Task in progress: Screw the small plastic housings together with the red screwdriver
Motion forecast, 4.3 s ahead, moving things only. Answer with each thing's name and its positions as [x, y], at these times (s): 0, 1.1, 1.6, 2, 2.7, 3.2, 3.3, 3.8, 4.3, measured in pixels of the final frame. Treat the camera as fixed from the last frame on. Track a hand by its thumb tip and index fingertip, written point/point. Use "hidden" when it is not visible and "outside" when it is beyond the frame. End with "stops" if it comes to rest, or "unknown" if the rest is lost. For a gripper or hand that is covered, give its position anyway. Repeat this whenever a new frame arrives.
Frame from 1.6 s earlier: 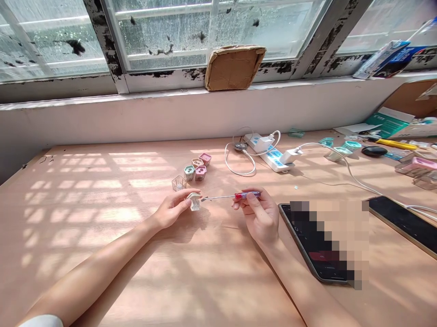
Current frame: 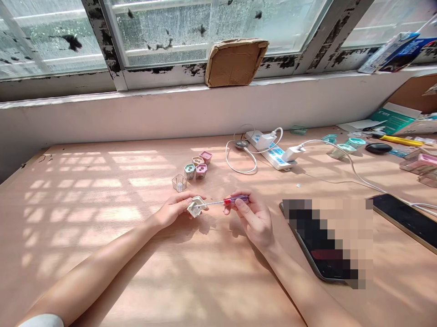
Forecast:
red and purple screwdriver: [227, 201] [231, 198] [233, 198] [242, 193] [242, 190] [244, 191] [244, 191] [245, 203] [237, 205]
small white plastic housing: [196, 206] [195, 203] [195, 203] [199, 203] [196, 197] stops
left hand: [195, 198]/[205, 199] [193, 195]/[200, 195] [193, 195]/[199, 196] [195, 200]/[189, 203] [192, 196]/[189, 191] [191, 195]/[192, 185] [192, 196]/[192, 185] [197, 207]/[196, 192] [196, 205]/[193, 190]
right hand: [238, 199]/[233, 196] [243, 194]/[238, 193] [244, 194]/[239, 193] [255, 191]/[250, 188] [250, 193]/[250, 189] [250, 191]/[248, 187] [250, 190]/[249, 187] [249, 204]/[250, 200] [242, 209]/[242, 209]

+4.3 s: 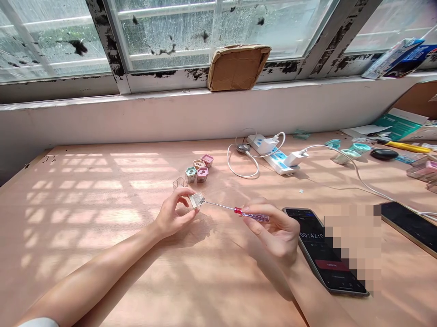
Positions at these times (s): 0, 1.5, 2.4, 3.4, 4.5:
red and purple screwdriver: [238, 211] [245, 200] [241, 203] [237, 207] [237, 209]
small white plastic housing: [197, 200] [199, 205] [207, 221] stops
left hand: [196, 209]/[194, 194] [194, 209]/[198, 195] [200, 225]/[209, 210] [200, 231]/[214, 232] [201, 231]/[212, 231]
right hand: [243, 215]/[243, 214] [249, 200]/[251, 195] [251, 195]/[243, 195] [245, 198]/[237, 199] [247, 203]/[239, 203]

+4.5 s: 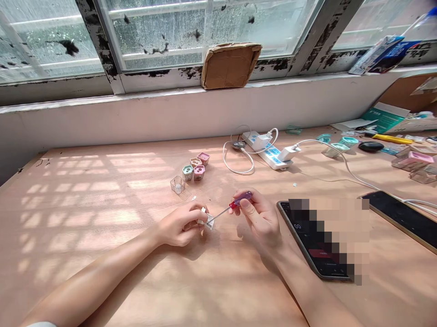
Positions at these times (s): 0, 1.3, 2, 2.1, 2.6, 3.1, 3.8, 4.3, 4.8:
red and purple screwdriver: [234, 204] [231, 203] [235, 195] [231, 198] [226, 206] [226, 203] [236, 195] [234, 201] [231, 203]
small white plastic housing: [207, 219] [202, 214] [194, 197] [194, 198] [194, 197] [195, 199] [196, 203] [199, 208] [199, 208]
left hand: [199, 228]/[210, 227] [200, 221]/[201, 221] [191, 203]/[191, 202] [191, 203]/[190, 202] [194, 202]/[189, 201] [196, 203]/[191, 202] [195, 209]/[194, 208] [193, 215]/[198, 212] [194, 216]/[198, 212]
right hand: [242, 197]/[235, 198] [237, 196]/[234, 199] [241, 191]/[240, 192] [236, 193]/[235, 194] [227, 207]/[225, 205] [229, 205]/[224, 204] [241, 194]/[238, 195] [238, 197]/[236, 199] [234, 199]/[232, 202]

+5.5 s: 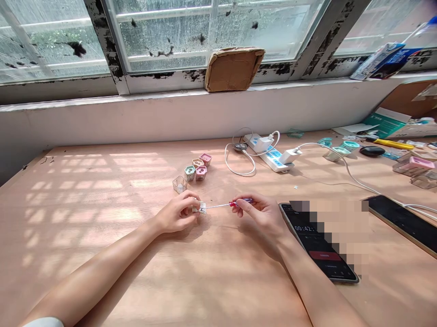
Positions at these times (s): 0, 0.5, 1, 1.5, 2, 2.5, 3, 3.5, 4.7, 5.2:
right hand: [236, 200]/[233, 203] [236, 199]/[233, 203] [236, 198]/[234, 203] [243, 195]/[240, 198] [245, 194]/[241, 197] [235, 200]/[234, 204] [235, 201]/[234, 205] [235, 201]/[234, 205] [231, 209]/[229, 207] [228, 207]/[231, 210]

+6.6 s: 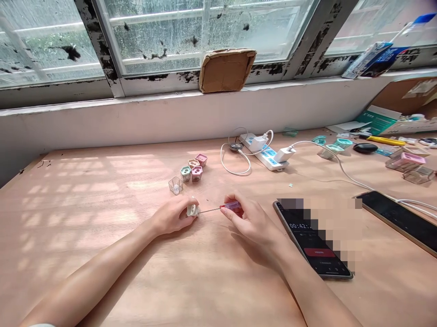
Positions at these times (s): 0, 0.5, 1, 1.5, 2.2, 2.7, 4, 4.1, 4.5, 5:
red and purple screwdriver: [223, 207] [222, 207] [223, 209] [222, 208] [222, 207] [222, 209] [223, 209] [223, 207] [224, 200] [216, 201]
small white plastic housing: [193, 210] [192, 210] [192, 210] [192, 211] [193, 211] [192, 211] [193, 211] [192, 210] [188, 195] [189, 196]
left hand: [194, 215]/[198, 206] [193, 215]/[198, 206] [194, 215]/[198, 207] [192, 214]/[197, 208] [193, 214]/[197, 207] [193, 215]/[197, 207] [193, 216]/[198, 207] [193, 216]/[196, 206] [186, 200]/[184, 188] [188, 200]/[187, 190]
right hand: [223, 206]/[225, 208] [224, 207]/[225, 209] [224, 207]/[227, 210] [223, 207]/[226, 208] [220, 203]/[227, 209] [220, 205]/[226, 208] [220, 205]/[224, 208] [222, 204]/[225, 208] [225, 196]/[227, 199] [215, 200]/[217, 204]

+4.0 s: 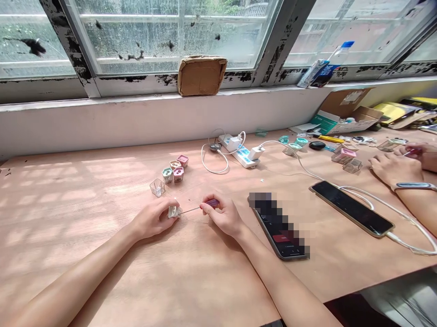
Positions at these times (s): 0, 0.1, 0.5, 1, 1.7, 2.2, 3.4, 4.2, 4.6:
red and purple screwdriver: [202, 206] [202, 205] [203, 197] [196, 200] [194, 201] [194, 200] [197, 200] stops
small white plastic housing: [174, 212] [174, 210] [169, 196] [170, 197] [169, 195] [168, 195] [166, 194] [170, 198] [171, 200]
left hand: [174, 216]/[179, 207] [175, 216]/[178, 206] [167, 201]/[165, 189] [169, 201]/[168, 191] [168, 197]/[166, 187] [166, 197]/[166, 187] [165, 197]/[165, 188] [169, 201]/[170, 192] [170, 203]/[171, 193]
right hand: [199, 203]/[203, 206] [200, 202]/[204, 205] [203, 194]/[206, 197] [195, 199]/[197, 202] [193, 200]/[195, 202] [193, 200]/[195, 201] [196, 199]/[199, 202] stops

